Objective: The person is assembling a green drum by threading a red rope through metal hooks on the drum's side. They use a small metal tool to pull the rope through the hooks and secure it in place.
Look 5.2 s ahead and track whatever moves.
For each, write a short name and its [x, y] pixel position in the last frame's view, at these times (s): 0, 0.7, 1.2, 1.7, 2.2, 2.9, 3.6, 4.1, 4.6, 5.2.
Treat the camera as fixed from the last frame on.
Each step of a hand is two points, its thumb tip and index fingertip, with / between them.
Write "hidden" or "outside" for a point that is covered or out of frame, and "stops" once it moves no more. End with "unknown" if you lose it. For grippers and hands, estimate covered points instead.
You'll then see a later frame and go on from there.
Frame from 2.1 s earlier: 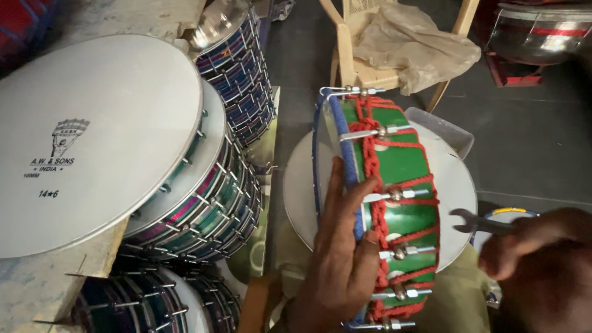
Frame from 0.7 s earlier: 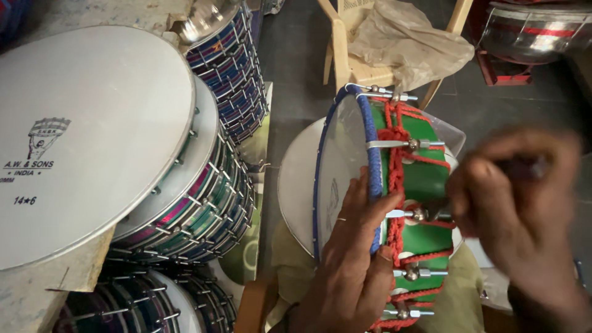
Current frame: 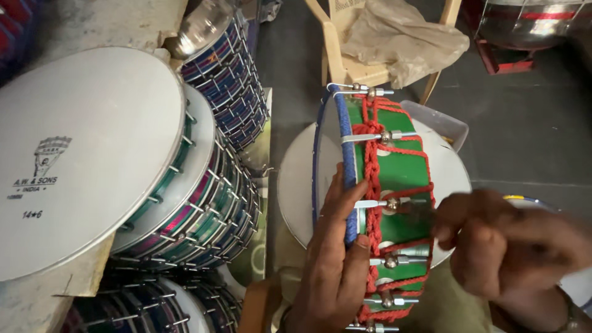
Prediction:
green drum with red rope and blue rim: [379, 203] [368, 190] [360, 185] [365, 182] [369, 195] [364, 179] [362, 187] [361, 179] stops
small metal wrench: [458, 220] [439, 224] [435, 195] [444, 170] [481, 173] [434, 221] [453, 160] [427, 216] [420, 151] [467, 239]
left hand: [359, 236]/[361, 186] [355, 232]/[365, 244] [370, 246]/[364, 230] [365, 244]/[370, 229] [359, 218]/[363, 203] [360, 209]/[368, 191] [354, 205]/[362, 192] [355, 202]/[364, 186] [361, 203]/[369, 187] [351, 186]/[358, 172]
right hand: [474, 235]/[487, 218] [419, 248]/[449, 253] [442, 211]/[451, 216] [443, 151]/[464, 135] [500, 150]/[505, 134] [463, 240]/[454, 212] [453, 136]/[458, 99] [435, 218]/[456, 199] [408, 138]/[414, 107] [475, 254]/[450, 226]

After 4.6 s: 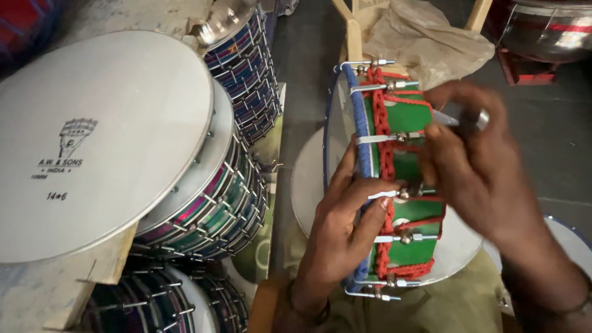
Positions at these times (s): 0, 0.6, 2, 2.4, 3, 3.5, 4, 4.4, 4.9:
green drum with red rope and blue rim: [388, 176] [386, 173] [380, 167] [378, 155] [379, 162] [384, 155] [394, 184] [392, 176] [384, 178]
small metal wrench: [449, 148] [490, 242] [449, 227] [459, 164] [439, 132] [455, 123] [461, 103] [442, 62] [496, 171]
left hand: [383, 200]/[393, 184] [374, 181]/[383, 167] [371, 157]/[376, 140] [372, 149]/[379, 128] [389, 235]/[378, 214] [382, 222]/[374, 210] [390, 227]/[385, 214] [376, 181]/[389, 158] [375, 183]/[385, 163]
right hand: [437, 134]/[445, 102] [500, 257]/[472, 228] [450, 229]/[477, 227] [455, 147]/[475, 123] [435, 112]/[448, 81] [456, 107]/[474, 69] [463, 74]/[472, 40] [454, 30]/outside [538, 164]/[497, 177]

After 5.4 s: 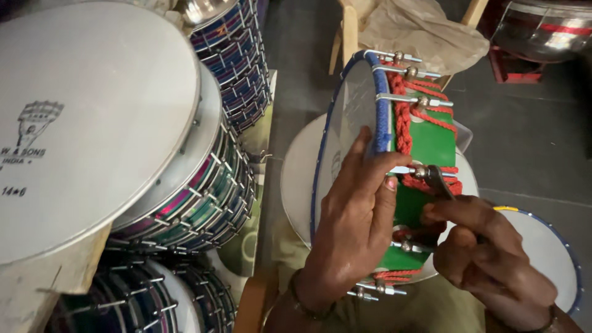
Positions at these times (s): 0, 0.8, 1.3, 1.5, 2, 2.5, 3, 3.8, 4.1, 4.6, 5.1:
green drum with red rope and blue rim: [390, 168] [404, 180] [391, 166] [387, 158] [400, 169] [395, 169] [383, 155] [388, 164] [380, 153] [380, 158] [374, 156]
small metal wrench: [462, 217] [558, 134] [470, 188] [476, 169] [536, 99] [517, 235] [476, 229] [502, 222] [456, 215] [459, 143] [477, 189]
left hand: [388, 180]/[402, 154] [401, 170]/[414, 143] [397, 162]/[412, 136] [399, 162]/[409, 137] [406, 160]/[418, 131] [399, 149]/[412, 121] [392, 144]/[395, 118] [371, 138]/[380, 107] [371, 131]/[374, 101] [381, 134]/[381, 101] [361, 126]/[363, 92]
right hand: [467, 217]/[473, 215] [546, 119]/[573, 107] [479, 188]/[501, 184] [484, 162]/[497, 155] [548, 94]/[524, 96] [540, 243]/[575, 237] [492, 232]/[520, 235] [516, 223]/[550, 219] [468, 222]/[484, 212] [474, 119]/[490, 93] [491, 189]/[507, 175]

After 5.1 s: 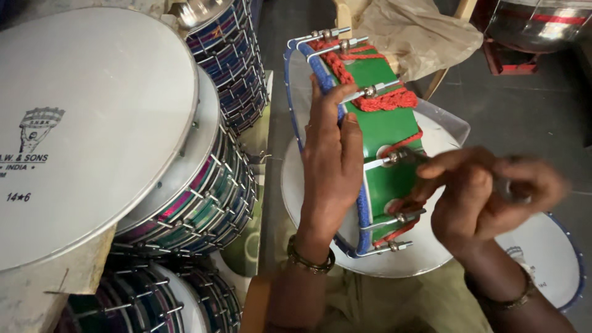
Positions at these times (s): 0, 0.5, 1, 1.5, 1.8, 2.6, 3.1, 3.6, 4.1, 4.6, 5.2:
green drum with red rope and blue rim: [363, 146] [360, 138] [356, 140] [380, 162] [392, 195] [389, 199] [383, 194] [392, 199] [391, 192] [385, 198] [401, 182]
small metal wrench: [462, 174] [457, 136] [418, 132] [448, 101] [446, 74] [484, 232] [489, 207] [526, 180] [459, 247] [470, 168] [526, 170]
left hand: [349, 118]/[349, 85] [349, 111]/[346, 80] [388, 205]/[378, 185] [383, 191]/[373, 189] [382, 198]/[370, 199] [396, 217]/[388, 210] [399, 220]/[392, 211] [405, 223]/[398, 214] [400, 216]/[396, 207] [397, 209]/[393, 190] [412, 244]/[407, 234]
right hand: [474, 173]/[490, 159] [466, 130]/[490, 120] [414, 119]/[426, 105] [464, 88]/[472, 83] [467, 41]/[473, 32] [513, 238]/[539, 212] [485, 181]/[489, 165] [520, 167]/[512, 137] [490, 240]/[502, 225] [461, 142]/[480, 121] [591, 142]/[580, 121]

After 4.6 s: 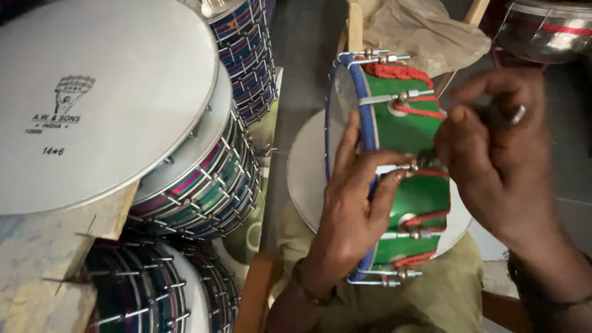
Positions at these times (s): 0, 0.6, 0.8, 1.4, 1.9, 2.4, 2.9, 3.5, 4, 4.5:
green drum with red rope and blue rim: [390, 166] [405, 157] [405, 155] [403, 147] [404, 157] [397, 147] [397, 151] [398, 146] [401, 151] [396, 147]
small metal wrench: [467, 137] [517, 144] [514, 207] [495, 206] [476, 160] [484, 204] [459, 150] [480, 209] [451, 151] [478, 214]
left hand: [400, 176]/[398, 159] [412, 213]/[408, 205] [414, 206]/[412, 195] [421, 199]/[416, 190] [415, 200]/[406, 192] [410, 192]/[400, 184] [410, 197]/[403, 186] [408, 199]/[399, 188] [409, 197]/[402, 185] [404, 189]/[397, 176]
right hand: [461, 114]/[478, 95] [574, 116]/[567, 100] [564, 206]/[569, 178] [510, 191]/[527, 174] [482, 143]/[484, 125] [487, 183]/[509, 169] [450, 126]/[446, 109] [484, 197]/[506, 183] [443, 125]/[439, 104] [477, 202]/[512, 193]

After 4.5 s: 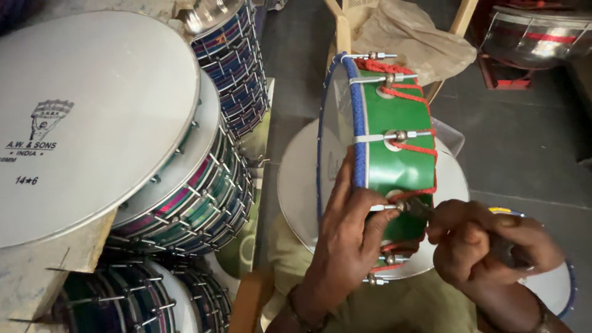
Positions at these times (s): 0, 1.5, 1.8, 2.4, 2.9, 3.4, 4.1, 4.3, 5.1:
green drum with red rope and blue rim: [381, 166] [360, 158] [361, 156] [362, 146] [364, 147] [378, 151] [389, 189] [383, 189] [384, 193]
small metal wrench: [467, 233] [408, 143] [473, 133] [422, 162] [417, 109] [537, 193] [487, 204] [451, 223] [497, 190]
left hand: [392, 209]/[384, 196] [365, 185]/[369, 171] [361, 168]/[362, 158] [360, 160]/[366, 138] [365, 178]/[374, 161] [378, 190]/[363, 187] [393, 182]/[380, 181] [391, 184]/[381, 176] [374, 191]/[381, 176]
right hand: [466, 221]/[500, 212] [392, 130]/[393, 105] [463, 111]/[476, 87] [409, 151]/[417, 141] [396, 88]/[403, 54] [577, 179]/[581, 159] [519, 226]/[493, 199] [506, 248]/[447, 223] [504, 169]/[500, 146]

